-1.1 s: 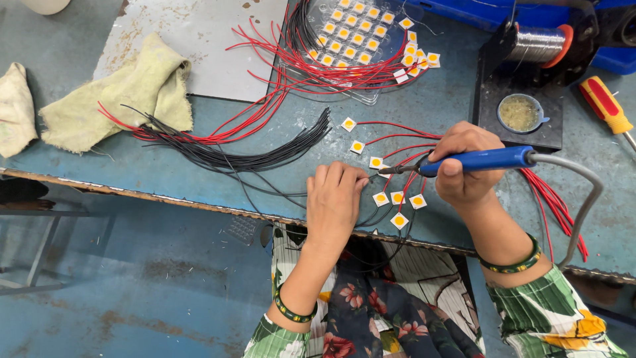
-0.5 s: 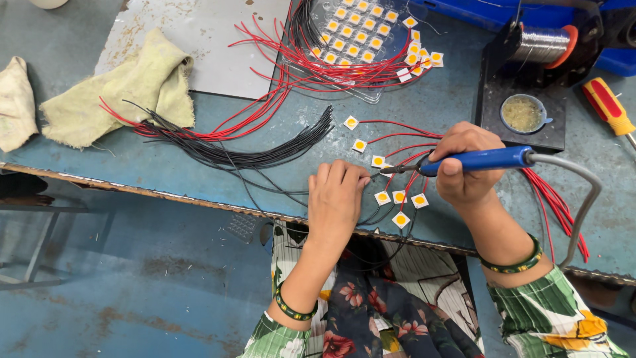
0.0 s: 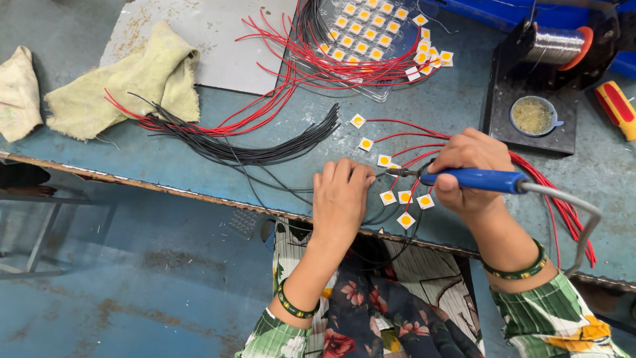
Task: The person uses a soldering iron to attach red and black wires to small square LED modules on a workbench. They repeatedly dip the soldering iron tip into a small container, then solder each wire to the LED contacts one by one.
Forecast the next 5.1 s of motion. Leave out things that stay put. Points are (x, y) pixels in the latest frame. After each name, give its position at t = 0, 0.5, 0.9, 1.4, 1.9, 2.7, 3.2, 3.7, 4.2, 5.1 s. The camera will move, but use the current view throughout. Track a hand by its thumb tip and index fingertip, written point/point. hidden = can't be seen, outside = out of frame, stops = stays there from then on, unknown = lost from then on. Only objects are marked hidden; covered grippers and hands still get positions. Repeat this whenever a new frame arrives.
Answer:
blue soldering iron: (465, 178) (517, 159) (519, 144) (519, 144) (495, 149) (476, 155) (472, 156) (472, 157) (470, 157) (491, 157)
black wire: (301, 190) (299, 191) (301, 207) stops
black wire: hidden hidden hidden (255, 157) (289, 175) stops
left hand: (373, 180)/(368, 176) (373, 180)/(369, 176) (357, 169)/(351, 163) (323, 137)/(318, 134) (365, 173)/(362, 168) (367, 174)/(364, 170) stops
right hand: (437, 179)/(442, 163) (501, 161)/(493, 137) (513, 156)/(508, 120) (511, 156)/(504, 124) (484, 154)/(474, 138) (455, 156)/(450, 146) (451, 158)/(449, 147) (453, 158)/(451, 147) (448, 158)/(447, 148) (477, 161)/(469, 144)

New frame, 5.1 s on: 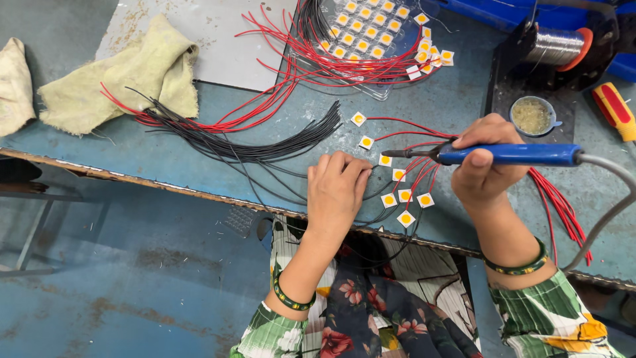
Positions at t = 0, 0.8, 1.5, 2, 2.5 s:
blue soldering iron: (491, 155) (498, 145) (495, 144) (491, 129) (459, 94)
black wire: (294, 174) (321, 177) stops
black wire: hidden (255, 151) (267, 150) (280, 157) (281, 157)
left hand: (369, 173)/(368, 167) (321, 129)/(314, 125) (335, 128)/(333, 124) (349, 148)/(350, 142) (344, 146)/(346, 140)
right hand: (477, 158)/(469, 142) (483, 150)/(477, 126) (482, 149)/(474, 127) (491, 124)/(476, 119) (445, 84)/(439, 97)

